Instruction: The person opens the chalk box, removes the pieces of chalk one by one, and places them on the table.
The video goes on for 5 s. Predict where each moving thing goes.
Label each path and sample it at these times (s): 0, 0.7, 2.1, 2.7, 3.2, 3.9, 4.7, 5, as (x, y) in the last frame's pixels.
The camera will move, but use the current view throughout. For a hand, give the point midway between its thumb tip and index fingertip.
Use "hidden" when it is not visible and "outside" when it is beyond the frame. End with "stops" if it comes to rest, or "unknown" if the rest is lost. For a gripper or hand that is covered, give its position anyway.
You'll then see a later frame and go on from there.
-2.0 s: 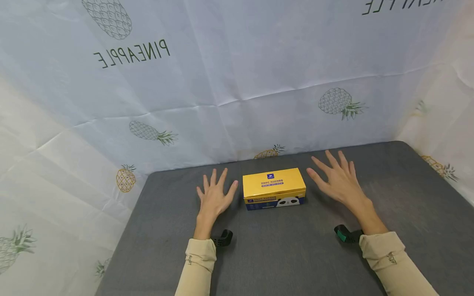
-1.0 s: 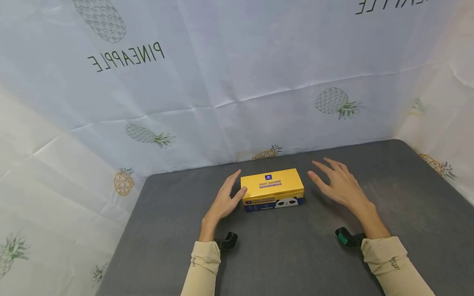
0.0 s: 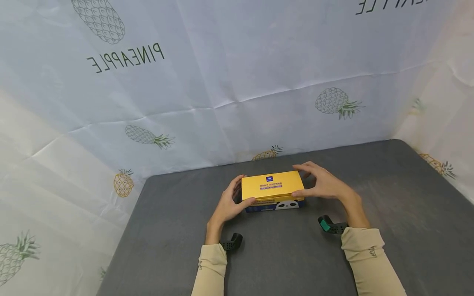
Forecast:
right hand: (295, 181) (293, 183) (293, 179) (299, 186) (297, 176) (299, 165) (296, 180) (295, 182)

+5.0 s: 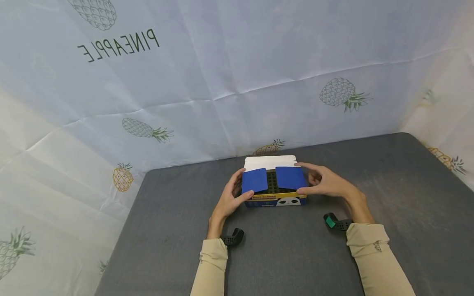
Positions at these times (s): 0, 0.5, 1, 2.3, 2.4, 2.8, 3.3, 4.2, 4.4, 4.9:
left hand: (248, 180) (249, 178) (262, 174) (233, 184) (233, 186) (238, 189) (247, 185) stops
right hand: (298, 178) (297, 179) (297, 178) (297, 177) (297, 177) (297, 176) (297, 176) (296, 177) (291, 175) (284, 174)

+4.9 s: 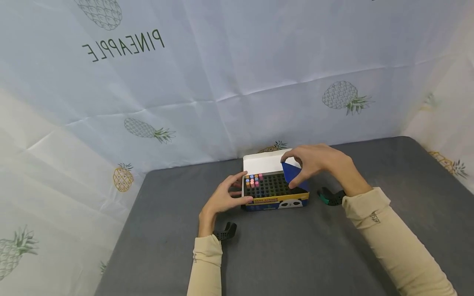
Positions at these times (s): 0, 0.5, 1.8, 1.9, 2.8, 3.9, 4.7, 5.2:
right hand: (287, 176) (315, 174) (311, 186) (311, 185) (284, 171) (259, 177) (255, 172) (260, 166)

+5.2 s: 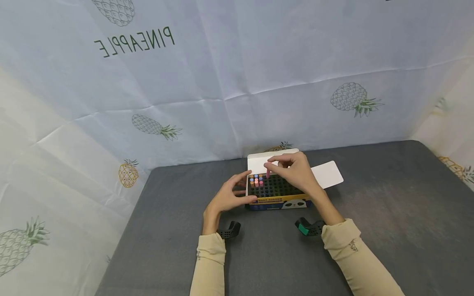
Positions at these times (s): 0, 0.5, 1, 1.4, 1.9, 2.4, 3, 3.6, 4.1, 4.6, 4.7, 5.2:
pink chalk stick: (268, 171) (283, 187) (323, 209) (339, 223) (334, 223) (335, 225) (329, 222) stops
right hand: (267, 166) (284, 182) (325, 204) (337, 213) (331, 213) (331, 215) (337, 206) (347, 170) (283, 172) (259, 183) (260, 183) (261, 186)

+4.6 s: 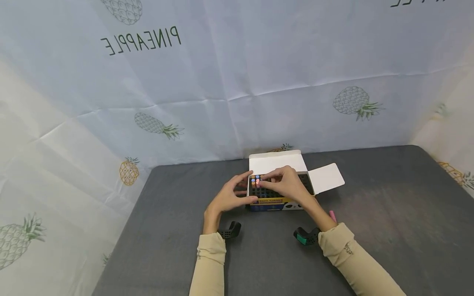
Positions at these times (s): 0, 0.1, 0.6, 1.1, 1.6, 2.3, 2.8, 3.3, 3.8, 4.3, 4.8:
pink chalk stick: (262, 184) (262, 184) (262, 183) (262, 180) (261, 180) (264, 184) (276, 199) (294, 212) (328, 224) (346, 223) (343, 222)
right hand: (261, 183) (262, 184) (262, 187) (262, 180) (260, 178) (264, 178) (274, 194) (293, 207) (327, 219) (347, 216) (344, 214)

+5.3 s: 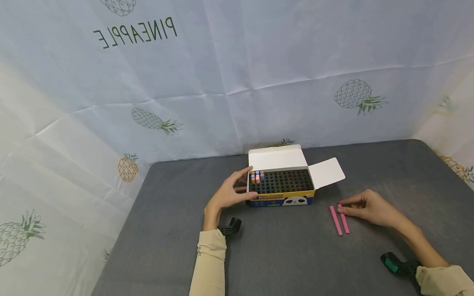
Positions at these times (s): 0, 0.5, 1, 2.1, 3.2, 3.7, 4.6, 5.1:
blue chalk stick: (262, 176) (262, 176) (262, 176) (262, 176) (262, 174) (261, 172) (264, 172) (272, 183)
right hand: (343, 211) (346, 208) (362, 185) (294, 164) (262, 178) (261, 171) (265, 166) (274, 178)

